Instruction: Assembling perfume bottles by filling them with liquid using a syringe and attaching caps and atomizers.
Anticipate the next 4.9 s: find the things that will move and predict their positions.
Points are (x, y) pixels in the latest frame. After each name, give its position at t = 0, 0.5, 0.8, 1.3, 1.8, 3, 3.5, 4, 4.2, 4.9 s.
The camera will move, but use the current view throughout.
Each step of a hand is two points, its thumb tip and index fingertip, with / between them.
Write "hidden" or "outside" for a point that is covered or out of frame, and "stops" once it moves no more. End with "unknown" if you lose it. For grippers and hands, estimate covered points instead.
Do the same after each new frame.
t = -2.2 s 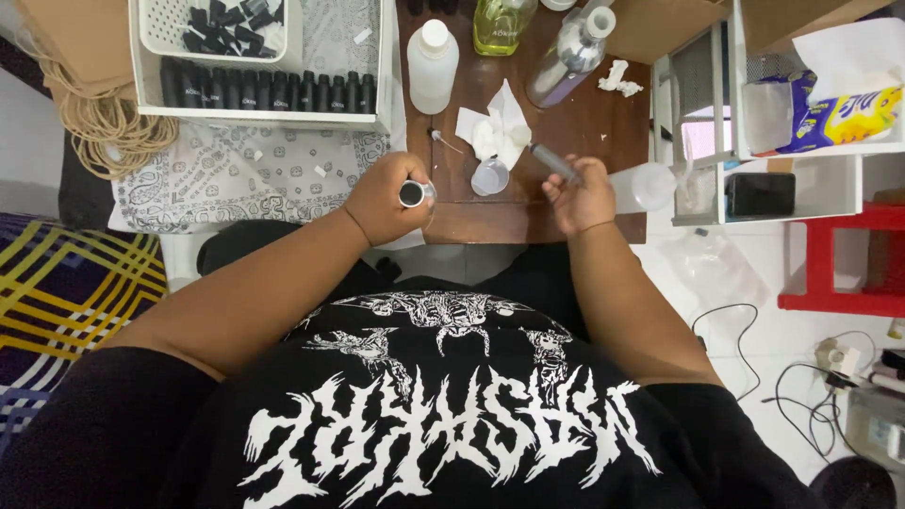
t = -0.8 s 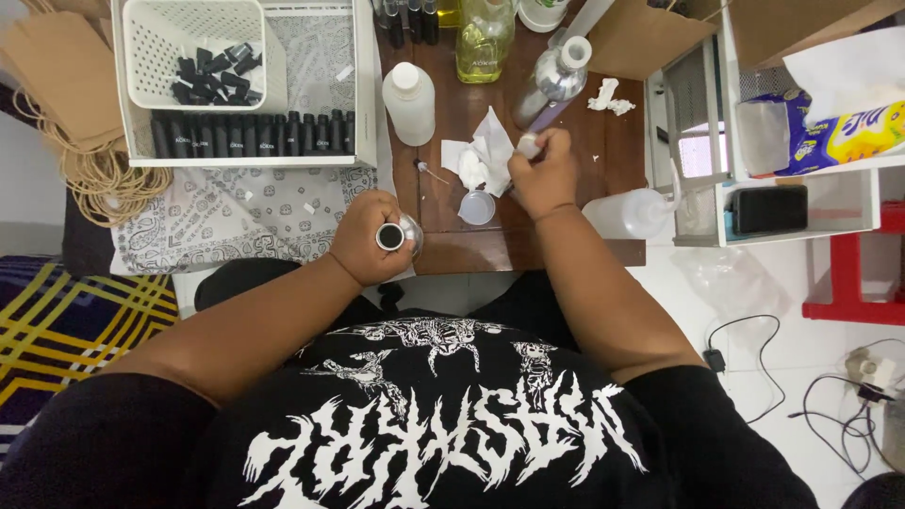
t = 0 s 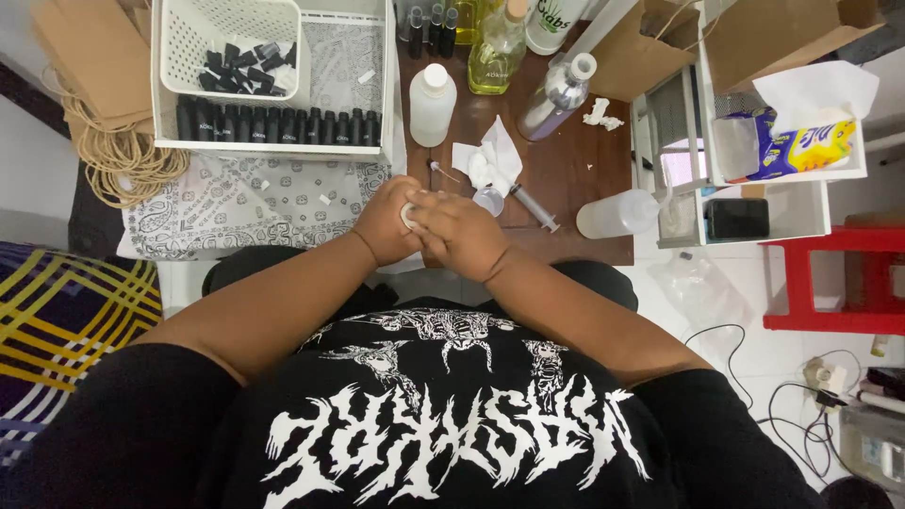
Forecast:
silver aluminium bottle: (414, 221) (417, 222) (417, 223) (418, 219) (418, 216) (416, 225) (418, 240) (423, 243) (416, 244) (437, 239)
white bottle cap: (410, 215) (410, 219) (410, 219) (413, 215) (415, 212) (414, 223) (418, 236) (424, 242) (416, 244) (473, 222)
left hand: (423, 226)/(420, 207) (422, 233)/(419, 206) (422, 233)/(418, 208) (426, 231)/(424, 199) (426, 227)/(421, 207) (426, 223)/(418, 206) (434, 231)/(423, 222) (432, 258)/(423, 233) (428, 254)/(416, 233) (380, 244)/(368, 210)
right hand: (417, 230)/(406, 218) (415, 233)/(406, 226) (414, 236)/(397, 214) (409, 234)/(410, 206) (407, 228)/(424, 209) (398, 246)/(420, 209) (403, 256)/(422, 223) (420, 260)/(434, 236) (428, 261)/(421, 238) (461, 230)/(474, 200)

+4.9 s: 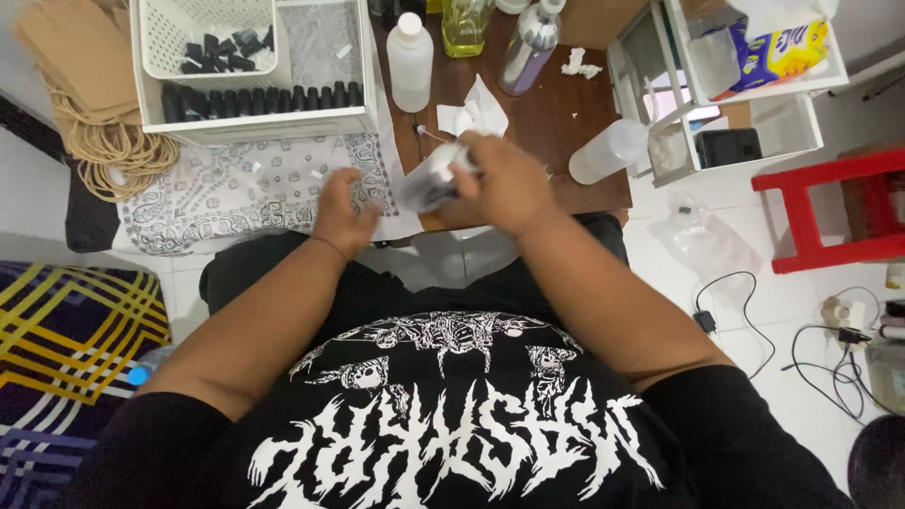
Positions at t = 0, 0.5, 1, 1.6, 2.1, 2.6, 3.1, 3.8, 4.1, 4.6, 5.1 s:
silver aluminium bottle: (431, 181) (562, 94) stops
white bottle cap: (465, 160) (597, 74) (589, 67) stops
translucent squeeze bottle with spout: (608, 151) (608, 151) (608, 151) (608, 151) (610, 148) (550, 194) (528, 171) (524, 163) (544, 145) (558, 135) (563, 136)
left hand: (377, 208)/(360, 175) (375, 198)/(358, 173) (386, 208)/(359, 167) (391, 217)/(360, 167) (379, 234)/(356, 190) (358, 234)/(331, 190) stops
right hand: (454, 168)/(463, 138) (585, 80)/(596, 54) (580, 75)/(590, 51) (630, 106)/(702, 77) (592, 148)/(646, 124) (536, 198)/(544, 140) (527, 192)/(527, 135) (533, 177)/(526, 129) (551, 168)/(544, 109) (576, 159)/(559, 93) (581, 157)/(566, 90)

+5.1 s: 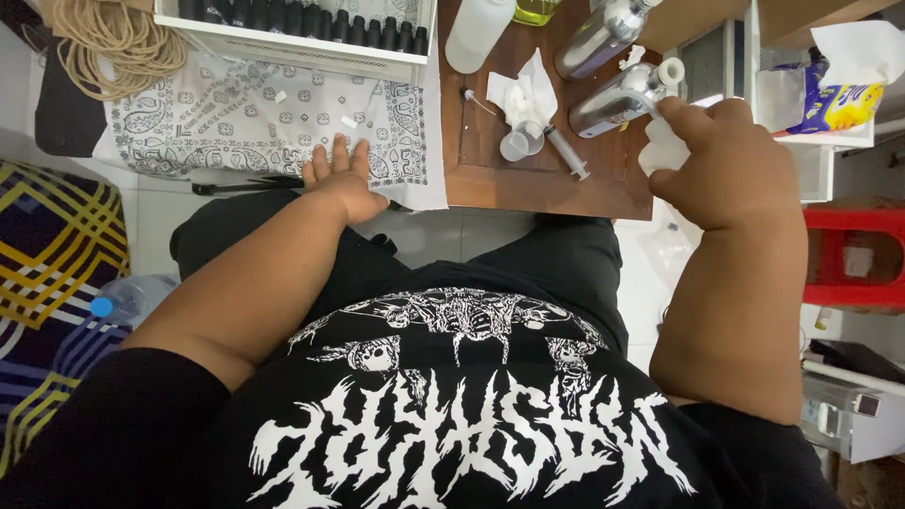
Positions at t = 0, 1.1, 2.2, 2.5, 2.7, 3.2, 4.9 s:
translucent squeeze bottle with spout: (665, 153) (605, 175) (580, 183) (590, 181) (614, 174) (642, 159) (643, 160)
clear measuring cup: (522, 141) (522, 141) (522, 141) (522, 141) (522, 141) (522, 141) (656, 30)
left hand: (381, 202)/(362, 143) (385, 197)/(357, 144) (390, 193)/(359, 142) (393, 190)/(359, 138) (393, 188)/(359, 136) (398, 191)/(359, 134) (400, 196)/(364, 137)
right hand: (667, 176)/(665, 101) (594, 186)/(604, 134) (567, 178)/(571, 133) (572, 178)/(589, 125) (603, 175)/(630, 125) (633, 162)/(687, 142) (686, 61)/(711, 53)

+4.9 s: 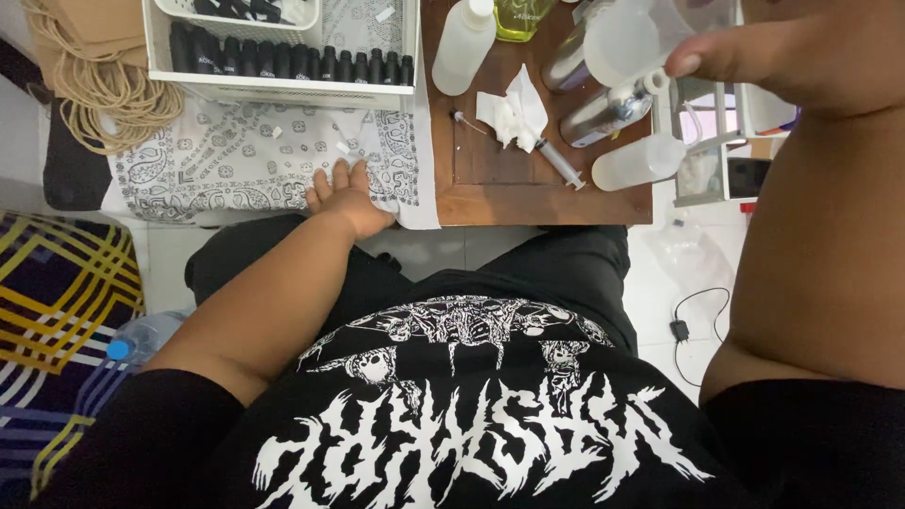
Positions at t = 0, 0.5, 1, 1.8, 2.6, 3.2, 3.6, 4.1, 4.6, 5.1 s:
clear measuring cup: (636, 38) hidden hidden (530, 167) (515, 176) (515, 178) (515, 177) (516, 178) (519, 175) (534, 174)
small black perfume vial: hidden hidden hidden hidden hidden hidden hidden hidden (226, 63) (390, 121)
left hand: (397, 217)/(358, 161) (384, 217)/(359, 165) (386, 217)/(358, 165) (367, 176)/(365, 191) (257, 43)/(256, 81) (242, 69)/(183, 40) (231, 86)/(171, 29) (231, 93)/(197, 73) (234, 79)/(219, 60) (385, 106)/(393, 100)

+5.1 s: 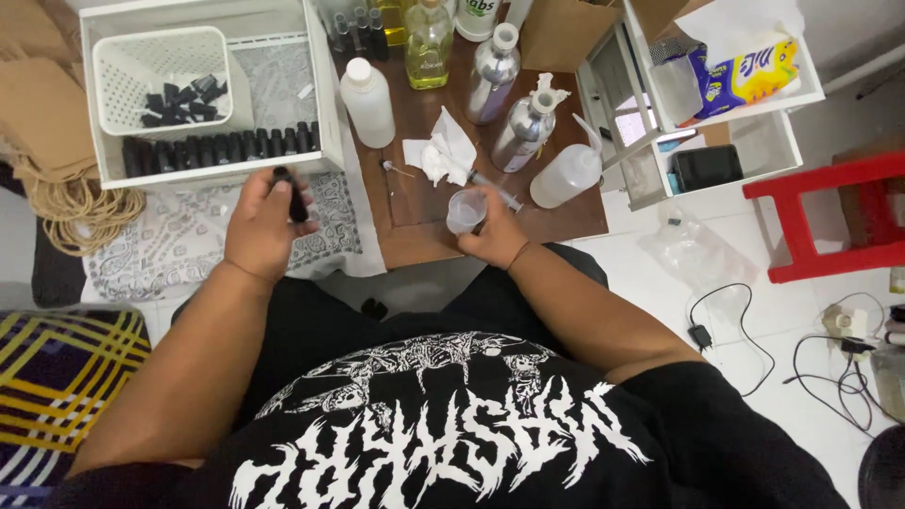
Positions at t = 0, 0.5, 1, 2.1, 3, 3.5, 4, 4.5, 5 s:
clear measuring cup: (467, 212) (457, 201) (444, 244) (427, 261) (416, 269) (411, 274) stops
small black perfume vial: (291, 195) (367, 271) (396, 295) (396, 301) (387, 308) stops
left hand: (282, 184)/(292, 176) (363, 264)/(383, 233) (396, 286)/(419, 258) (398, 294)/(419, 265) (386, 302)/(411, 272) stops
right hand: (458, 235)/(471, 191) (459, 235)/(470, 166) (453, 260)/(446, 203) (449, 271)/(416, 222) (438, 274)/(397, 231) (435, 274)/(390, 235) (435, 277)/(389, 237) stops

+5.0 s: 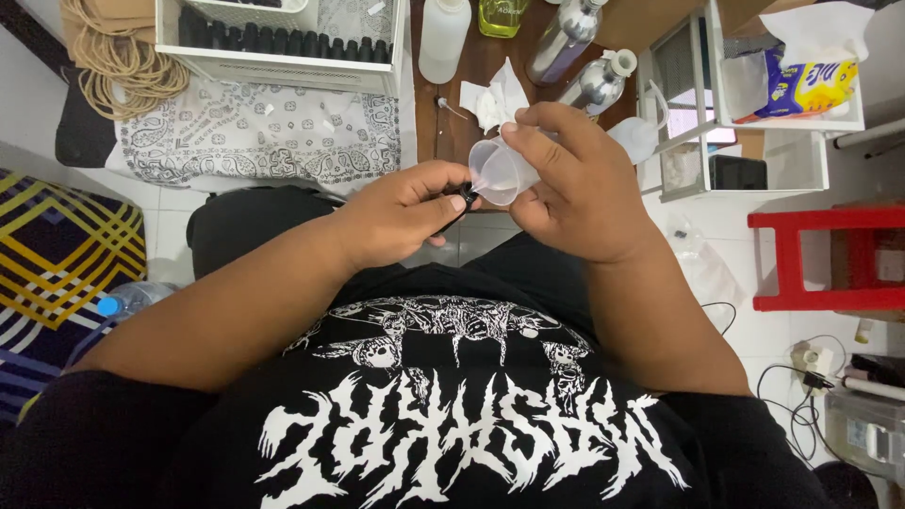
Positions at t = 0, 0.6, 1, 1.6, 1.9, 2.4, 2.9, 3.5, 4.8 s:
clear measuring cup: (502, 168) (499, 167) (495, 165) (491, 163) (490, 160) (490, 159) (491, 157) stops
small black perfume vial: (455, 208) (454, 206) (451, 202) (448, 198) (448, 196) (448, 194) (449, 192) (448, 188) (433, 182)
left hand: (460, 202)/(481, 184) (460, 203)/(481, 185) (456, 200)/(475, 180) (454, 196)/(473, 180) (454, 192)/(473, 178) (453, 192)/(478, 179) (455, 191)/(478, 181) (453, 189)/(478, 177) (440, 201)/(457, 176)
right hand: (517, 180)/(499, 121) (509, 179)/(495, 123) (517, 174)/(491, 120) (506, 169)/(487, 118) (502, 168)/(485, 114) (509, 164)/(491, 120) (505, 161)/(491, 118) (510, 157)/(490, 116) (482, 163)/(491, 115)

